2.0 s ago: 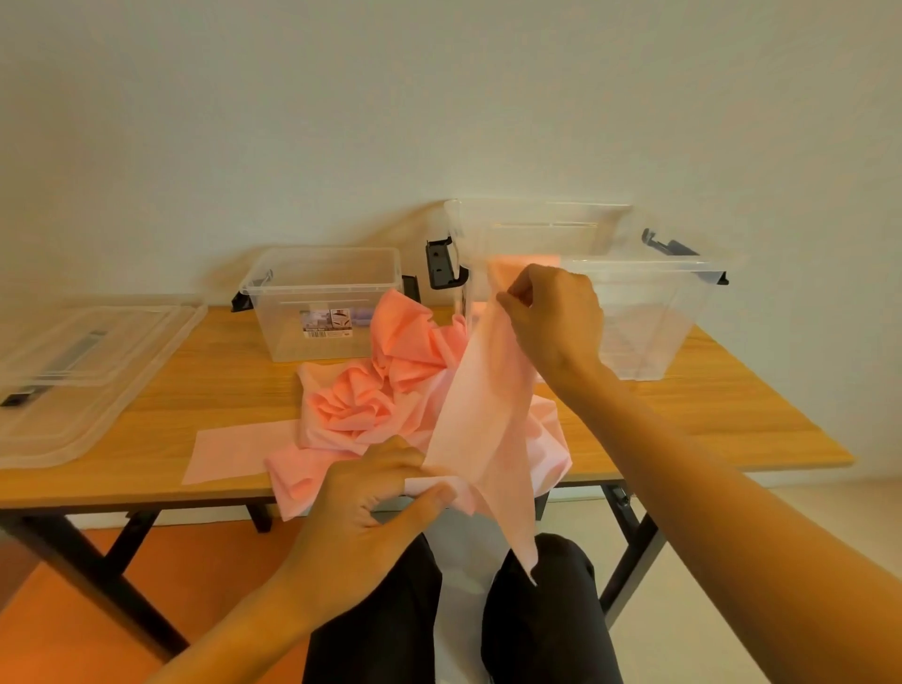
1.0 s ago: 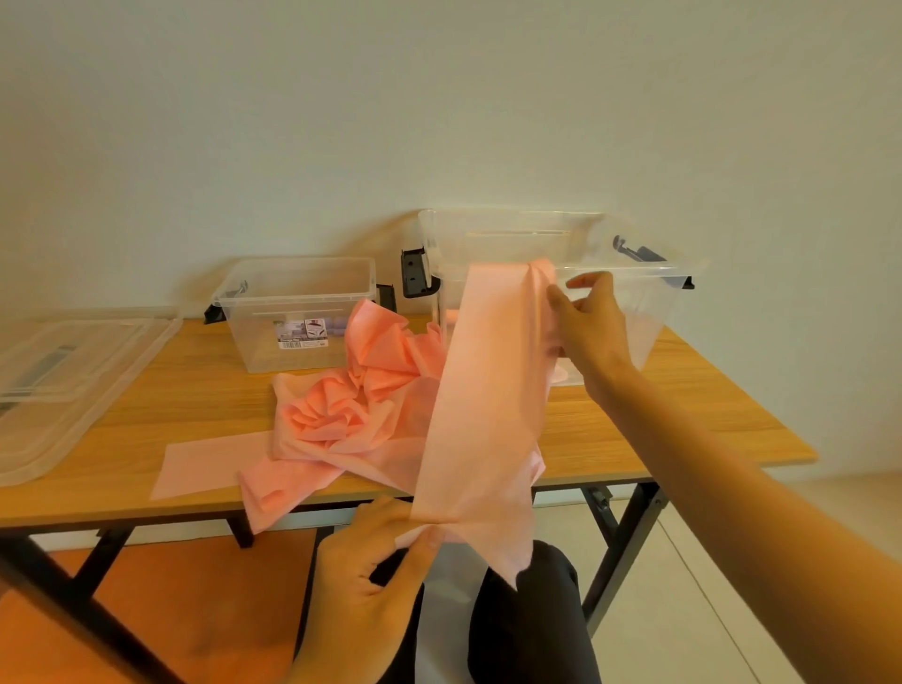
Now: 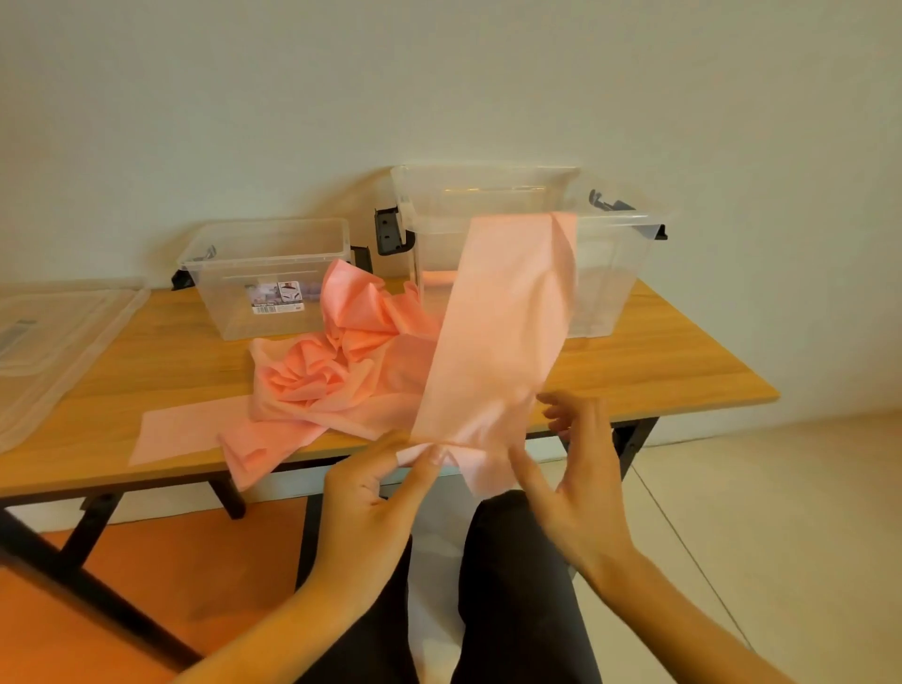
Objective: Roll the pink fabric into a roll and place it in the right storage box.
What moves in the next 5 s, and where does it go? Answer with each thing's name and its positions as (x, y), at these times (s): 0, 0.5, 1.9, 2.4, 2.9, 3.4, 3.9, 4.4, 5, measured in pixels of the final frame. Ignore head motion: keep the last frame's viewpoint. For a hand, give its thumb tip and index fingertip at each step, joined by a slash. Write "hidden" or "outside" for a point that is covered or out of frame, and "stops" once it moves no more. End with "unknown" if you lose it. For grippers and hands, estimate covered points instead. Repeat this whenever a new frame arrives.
long pink fabric strip: (496, 343) (496, 343) (513, 358) (514, 359) (515, 360) (515, 358) (514, 354) (519, 361) (521, 362)
left hand: (439, 450)/(457, 441) (439, 448)/(456, 442) (452, 479)/(444, 462) (454, 478)/(442, 475) (457, 464)/(424, 456) (446, 471)/(463, 461) (442, 462)/(450, 462) (447, 476)/(457, 479) (450, 482)/(437, 499)
right hand: (502, 441)/(539, 395) (493, 459)/(501, 445) (598, 476)/(588, 488) (597, 478)/(602, 472) (611, 499)/(580, 483) (605, 502)/(578, 489) (588, 497)/(579, 468) (595, 501)/(581, 494) (596, 485)/(610, 483)

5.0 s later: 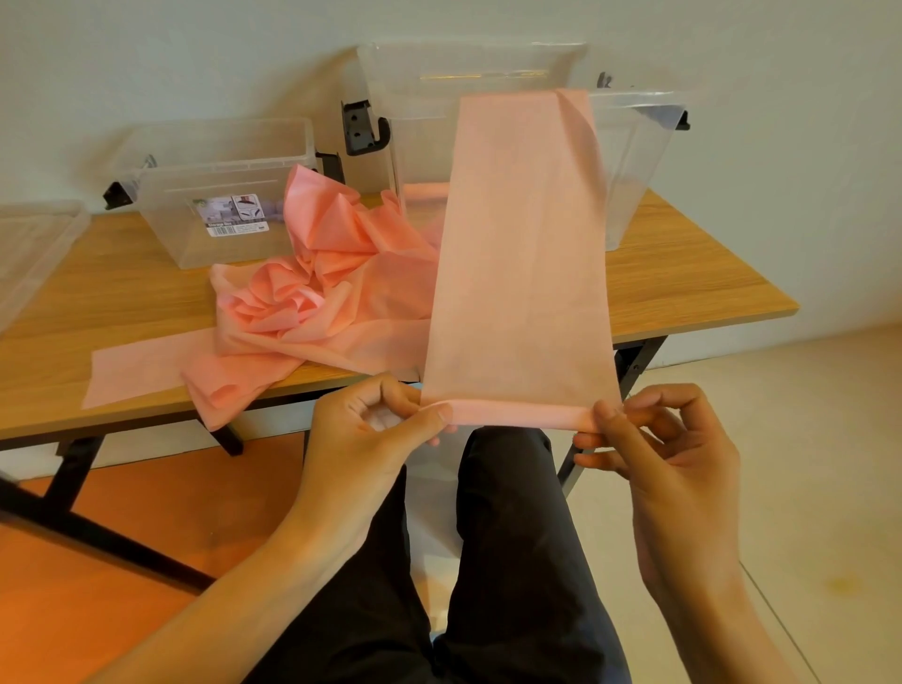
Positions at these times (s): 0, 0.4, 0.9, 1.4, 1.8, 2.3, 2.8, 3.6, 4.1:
long pink fabric strip: (523, 271) (528, 269) (523, 268) (514, 262) (524, 261) (523, 259) (521, 254) (526, 252) (528, 247)
left hand: (443, 411)/(429, 430) (444, 396)/(425, 400) (429, 403)/(449, 407) (436, 412)/(446, 397) (441, 398)/(445, 403) (440, 380)/(410, 376) (442, 387)/(448, 376) (451, 362)/(444, 357) (461, 354)/(457, 362)
right hand: (609, 407)/(623, 405) (615, 404)/(607, 401) (618, 405)/(592, 402) (593, 408)/(577, 396) (600, 404)/(591, 414) (608, 394)/(601, 387) (602, 398)/(589, 388) (600, 380)/(586, 373) (598, 378)/(585, 372)

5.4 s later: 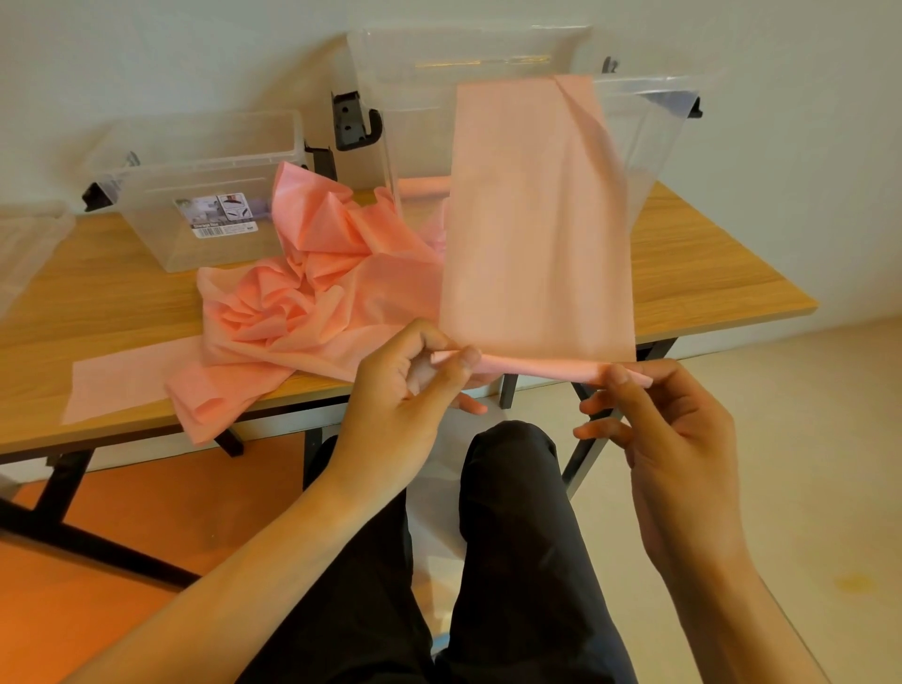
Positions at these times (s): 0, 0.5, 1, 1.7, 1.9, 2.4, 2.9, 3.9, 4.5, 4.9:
long pink fabric strip: (537, 247) (532, 248) (533, 248) (529, 245) (533, 245) (536, 241) (535, 238) (532, 234) (529, 235) (523, 232)
left hand: (471, 352)/(466, 371) (470, 358)/(433, 367) (484, 384)/(484, 361) (471, 347)/(463, 368) (483, 354)/(467, 346) (499, 359)/(491, 355) (485, 346)/(470, 351) (486, 337)/(484, 330) (496, 349)/(496, 327) (479, 318)/(483, 329)
right hand: (620, 371)/(597, 375) (627, 379)/(604, 370) (624, 357)/(614, 360) (601, 360)/(583, 366) (598, 361)/(595, 359) (622, 349)/(594, 353) (612, 349)/(592, 356) (593, 345)/(576, 346) (590, 339)/(578, 337) (580, 344)/(564, 341)

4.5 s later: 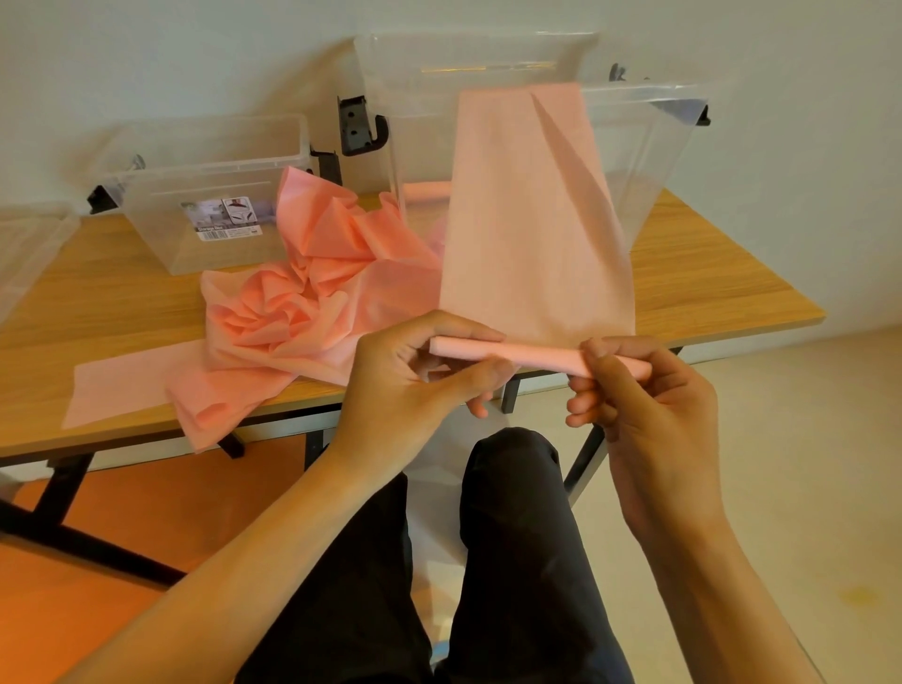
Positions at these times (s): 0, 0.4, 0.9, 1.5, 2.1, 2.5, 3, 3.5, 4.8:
long pink fabric strip: (536, 244) (530, 241) (529, 239) (527, 236) (521, 239) (516, 235) (517, 240) (516, 164) (465, 255)
left hand: (501, 360)/(502, 337) (484, 327)/(488, 339) (490, 346)/(499, 316) (484, 331)/(487, 325) (485, 345)/(489, 338) (476, 329)/(485, 319) (484, 349)/(488, 323) (474, 202)/(476, 203) (439, 369)/(442, 366)
right hand: (597, 350)/(584, 348) (586, 355)/(570, 352) (592, 339)/(587, 331) (598, 331)/(577, 346) (599, 328)/(577, 342) (593, 327)/(573, 350) (566, 357)/(566, 332) (604, 194)/(589, 203) (555, 366)/(548, 347)

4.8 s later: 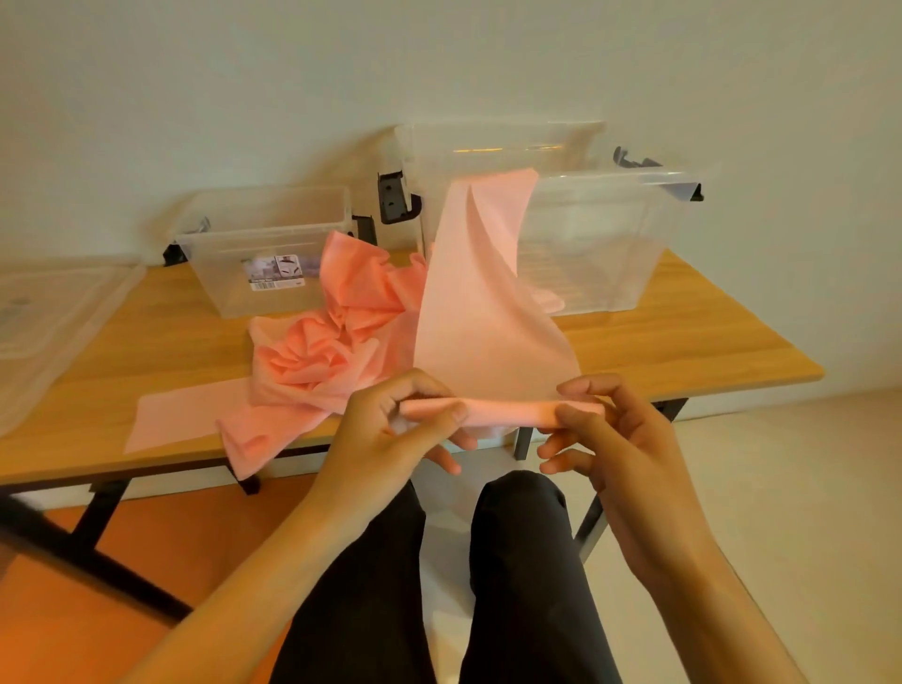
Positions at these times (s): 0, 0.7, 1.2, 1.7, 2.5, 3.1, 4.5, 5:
long pink fabric strip: (486, 313) (482, 317) (473, 311) (485, 311) (487, 301) (485, 294) (498, 301) (532, 291)
left hand: (462, 410)/(464, 408) (451, 413)/(456, 415) (441, 403)/(448, 407) (459, 397)/(465, 391) (457, 385)/(468, 365) (455, 376)/(466, 369) (460, 379)/(473, 370) (473, 364)/(485, 356)
right hand: (563, 411)/(557, 394) (560, 412)/(539, 414) (528, 416)/(528, 394) (537, 410)/(533, 383) (548, 383)/(543, 384) (538, 312)/(521, 329) (503, 186)/(497, 187) (599, 166)/(605, 174)

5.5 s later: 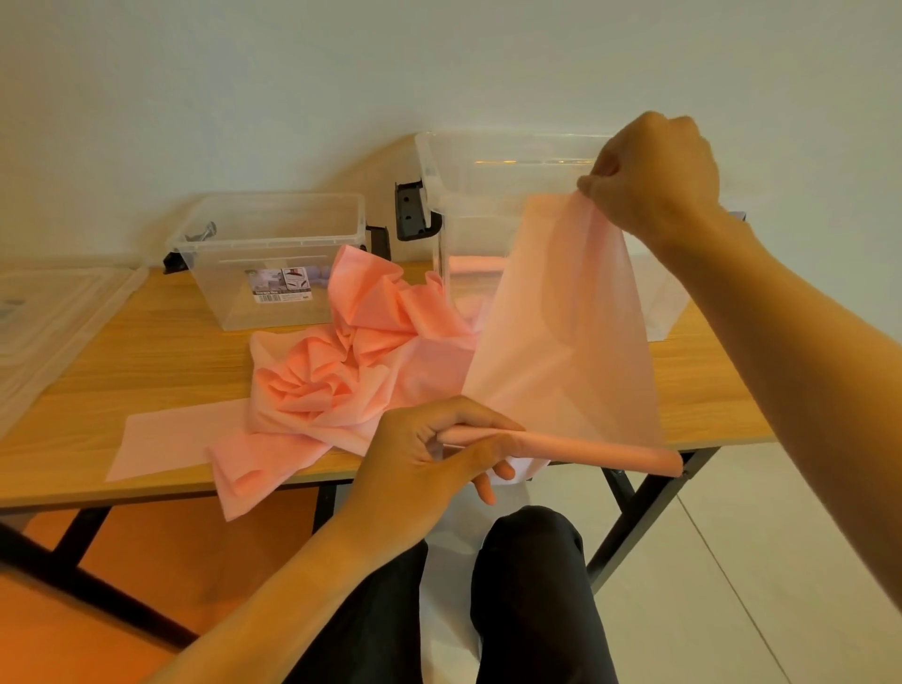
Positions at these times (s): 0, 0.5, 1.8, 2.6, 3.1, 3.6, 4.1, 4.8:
long pink fabric strip: (567, 343) (583, 344) (612, 359) (619, 356) (628, 353) (629, 346) (625, 344) (628, 335)
left hand: (504, 438)/(519, 427) (521, 442)/(534, 430) (542, 463)/(553, 452) (555, 450)/(559, 461) (567, 450)/(573, 447) (577, 432)/(578, 427) (578, 438)/(580, 439) (582, 432)/(588, 426)
right hand: (592, 175)/(591, 176) (643, 160)/(664, 174) (682, 491)/(663, 466) (678, 486)/(658, 466) (673, 480)/(651, 460) (674, 468)/(653, 453) (663, 466)/(646, 454) (672, 451)/(654, 446)

